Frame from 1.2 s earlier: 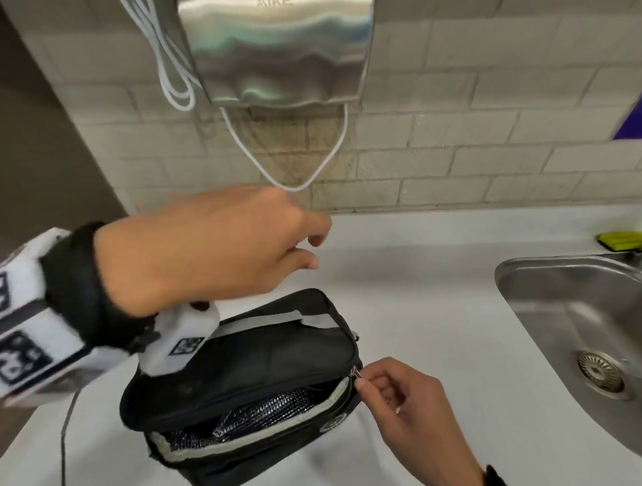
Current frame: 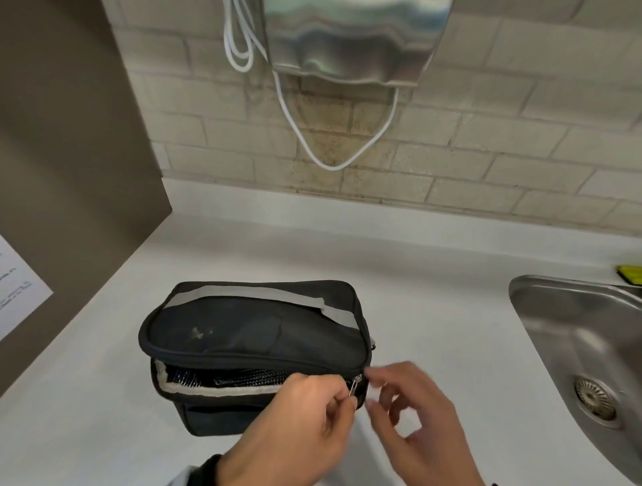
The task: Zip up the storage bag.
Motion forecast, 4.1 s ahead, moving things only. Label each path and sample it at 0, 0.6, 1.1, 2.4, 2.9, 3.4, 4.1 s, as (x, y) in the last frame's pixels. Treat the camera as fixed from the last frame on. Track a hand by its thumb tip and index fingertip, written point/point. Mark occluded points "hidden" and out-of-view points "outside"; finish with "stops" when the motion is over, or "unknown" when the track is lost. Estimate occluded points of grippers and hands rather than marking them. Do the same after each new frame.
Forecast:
black zippered storage bag with grey handle: (256, 351) (280, 353) (284, 349) (286, 364) (285, 372) (272, 344) (208, 264)
left hand: (354, 397)/(336, 413) (229, 414)/(207, 436) (157, 409)/(152, 429) (162, 334)/(170, 342) unknown
right hand: (367, 406)/(361, 380) (381, 370)/(381, 366) (272, 418)/(285, 382) (194, 438)/(190, 438) (404, 387)/(402, 358) (330, 390)/(340, 352) (249, 277)/(259, 271)

